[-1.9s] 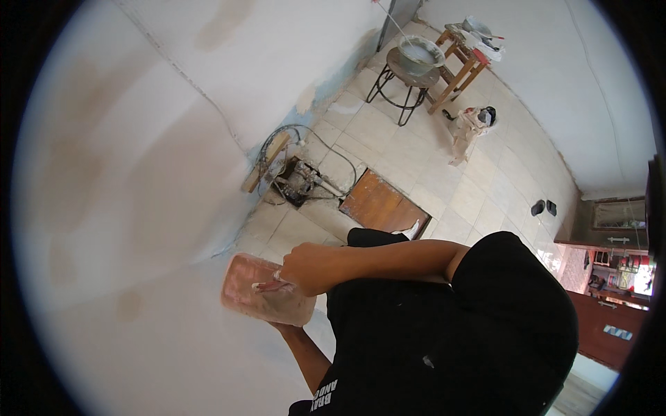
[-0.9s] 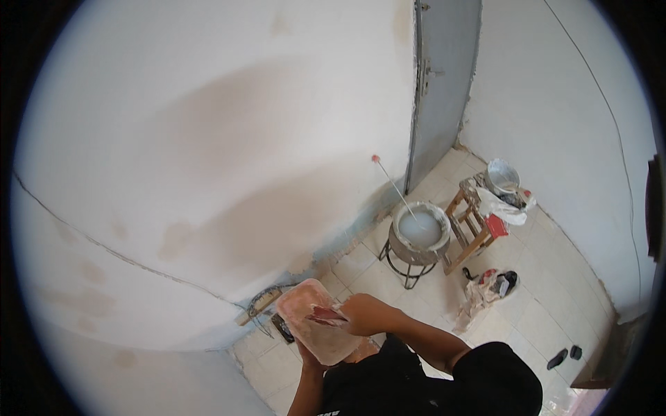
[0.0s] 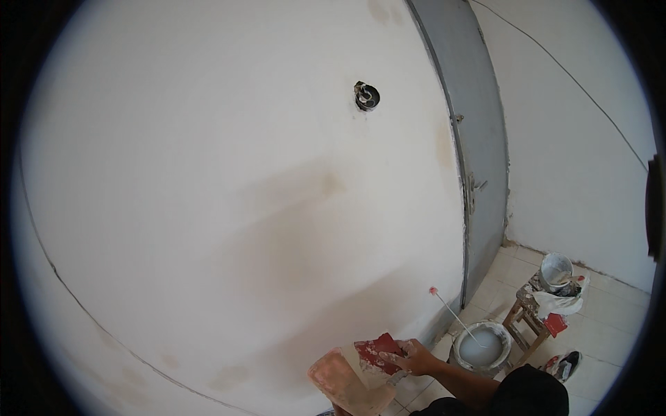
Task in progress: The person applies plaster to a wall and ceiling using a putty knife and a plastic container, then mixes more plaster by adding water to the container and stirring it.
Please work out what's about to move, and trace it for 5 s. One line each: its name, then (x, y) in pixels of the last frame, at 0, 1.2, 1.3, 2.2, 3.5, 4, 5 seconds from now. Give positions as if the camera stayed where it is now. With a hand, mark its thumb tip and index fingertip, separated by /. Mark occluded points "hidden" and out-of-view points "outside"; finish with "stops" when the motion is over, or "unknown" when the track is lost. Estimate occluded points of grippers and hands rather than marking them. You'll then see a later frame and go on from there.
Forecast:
red putty knife smeared with plaster: (377, 354) (388, 351) (386, 355) (391, 355) (387, 354) (382, 358) (366, 364)
right hand: (382, 357)/(380, 350) (396, 354)/(391, 351) (395, 357)/(389, 351) (397, 364)/(396, 356) (399, 366)/(391, 357) (387, 367)/(382, 361) (388, 367)/(376, 358)

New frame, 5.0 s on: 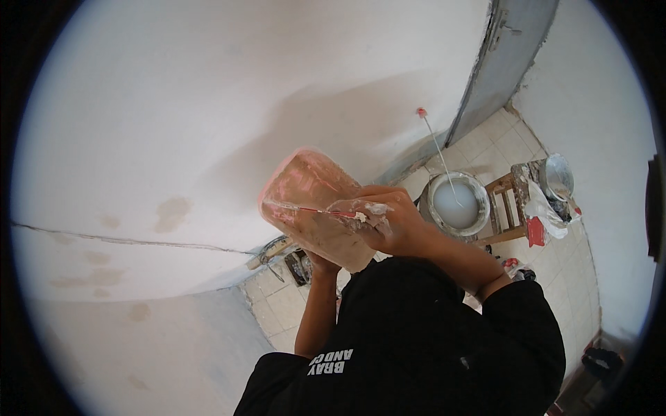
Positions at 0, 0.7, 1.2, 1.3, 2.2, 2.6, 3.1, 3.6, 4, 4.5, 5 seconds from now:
pink plastic plaster container: (315, 209) (316, 209) (317, 209) (314, 209) (334, 227) (334, 222) (337, 226) (367, 235) (375, 234) (359, 241) (363, 238)
red putty knife smeared with plaster: (323, 212) (349, 216) (373, 201) (347, 204) (383, 208) (365, 215) (370, 218) (396, 219) (405, 210) (383, 198) (385, 195)
clear plastic cup: hidden hidden hidden hidden (541, 204) (541, 204) (538, 214) (539, 203) (493, 198) (443, 261) (430, 257)
right hand: (355, 219)/(339, 204) (373, 233)/(357, 216) (379, 217)/(373, 198) (371, 221)/(361, 203) (390, 219)/(398, 199) (469, 192)/(472, 189) (525, 212)/(546, 224) (524, 196)/(539, 201) (469, 216)/(480, 173) (427, 245)/(417, 225) (420, 243)/(406, 222)

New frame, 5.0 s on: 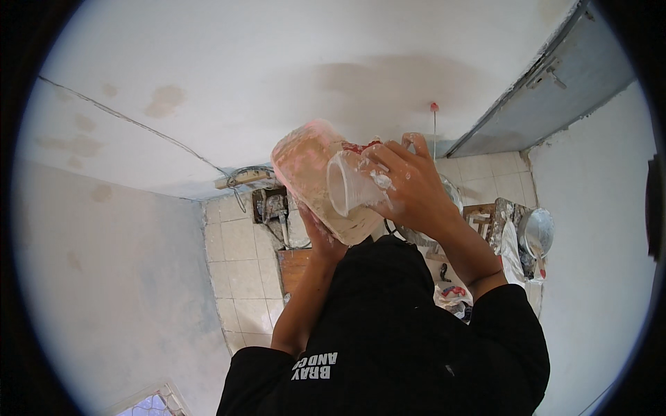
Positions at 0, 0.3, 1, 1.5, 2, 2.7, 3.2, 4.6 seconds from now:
pink plastic plaster container: (321, 179) (322, 178) (323, 177) (329, 176) (331, 170) (308, 178) (312, 180) (315, 181)
red putty knife smeared with plaster: (359, 148) (361, 146) (363, 148) (365, 150) (373, 149) (351, 182) (342, 173) (349, 171)
clear plastic cup: (358, 183) (358, 181) (359, 177) (416, 182) (379, 187) (492, 191) (504, 250) (501, 248)
left hand: (299, 203)/(322, 176) (300, 201)/(323, 175) (300, 198)/(324, 173) (307, 193)/(339, 172) (308, 189)/(341, 168) (310, 192)/(336, 174) (301, 193)/(335, 175) (312, 207)/(315, 187)
right hand: (369, 199)/(361, 167) (369, 200)/(362, 165) (367, 198)/(371, 158) (399, 201)/(414, 160) (384, 203)/(374, 176) (462, 192)/(484, 186) (493, 244)/(506, 251) (443, 238)/(449, 239)

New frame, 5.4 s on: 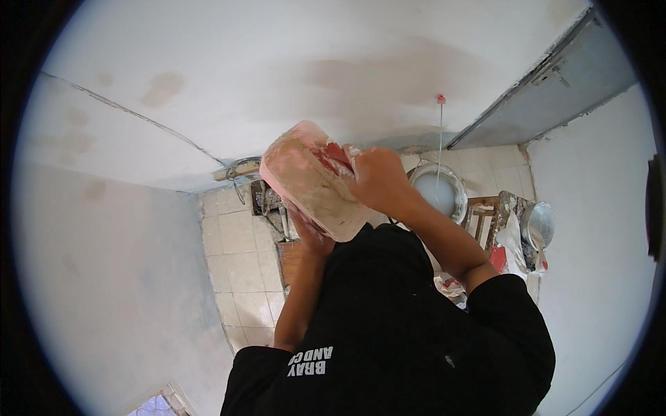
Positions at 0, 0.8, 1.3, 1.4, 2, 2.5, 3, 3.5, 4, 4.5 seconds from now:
pink plastic plaster container: (315, 181) (313, 181) (319, 178) (318, 180) (316, 177) (314, 175) (295, 174) (271, 161) (242, 168) (226, 171)
red putty knife smeared with plaster: (333, 160) (346, 162) (325, 164) (326, 170) (365, 166) (347, 171) (396, 136) (292, 153) (241, 176) (228, 182)
left hand: (297, 205)/(298, 175) (286, 204)/(313, 176) (297, 199)/(321, 171) (293, 199)/(320, 172) unknown
right hand: (344, 173)/(351, 158) (360, 177)/(361, 160) (333, 180)/(337, 158) (336, 185)/(339, 164) (369, 181)/(374, 161) (351, 189)/(358, 165) (410, 151)/(425, 135) (316, 173)/(312, 155) (266, 186)/(254, 161) (242, 194)/(236, 178)

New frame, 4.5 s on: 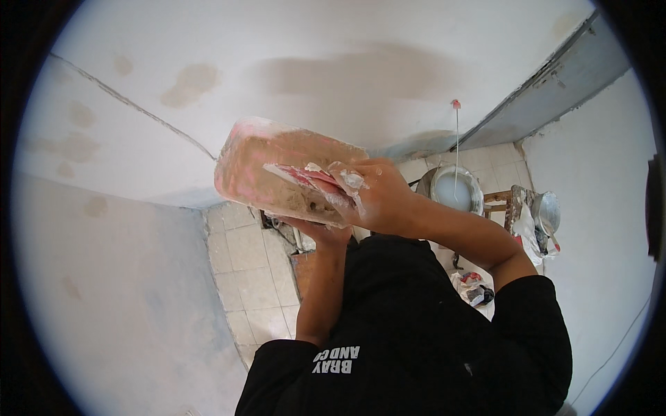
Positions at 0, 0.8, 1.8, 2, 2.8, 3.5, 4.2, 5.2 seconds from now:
pink plastic plaster container: (289, 173) (293, 183) (300, 184) (299, 185) (304, 178) (314, 178) (323, 159) hidden
red putty knife smeared with plaster: (312, 182) (334, 151) (331, 173) (336, 177) (332, 164) (339, 192) (348, 142) (383, 132)
left hand: (286, 212)/(281, 173) (285, 220)/(305, 176) (288, 222)/(287, 176) (300, 221)/(286, 181) (318, 209)/(291, 173) (304, 203)/(325, 177) (304, 195)/(315, 155) unknown
right hand: (328, 196)/(326, 177) (347, 163)/(349, 150) (345, 197)/(342, 173) (342, 195)/(343, 171) (335, 167)/(333, 154) (357, 208)/(347, 188) (367, 161)/(361, 137) (394, 157)/(399, 139)

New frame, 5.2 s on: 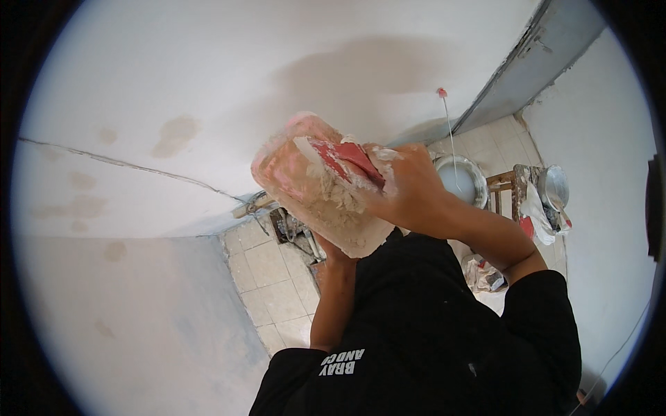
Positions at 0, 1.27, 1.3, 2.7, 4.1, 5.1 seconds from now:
pink plastic plaster container: hidden (317, 183) (318, 183) (332, 177) (329, 194) (371, 203)
red putty knife smeared with plaster: (341, 163) (368, 152) (369, 153) (397, 143) (382, 181) (411, 193)
clear plastic cup: hidden hidden hidden hidden (518, 196) (526, 218)
right hand: (355, 188)/(360, 165) (383, 152)/(378, 137) (384, 152)/(381, 138) (421, 143)/(412, 125) (513, 186)/(505, 191) (512, 210)/(523, 222)

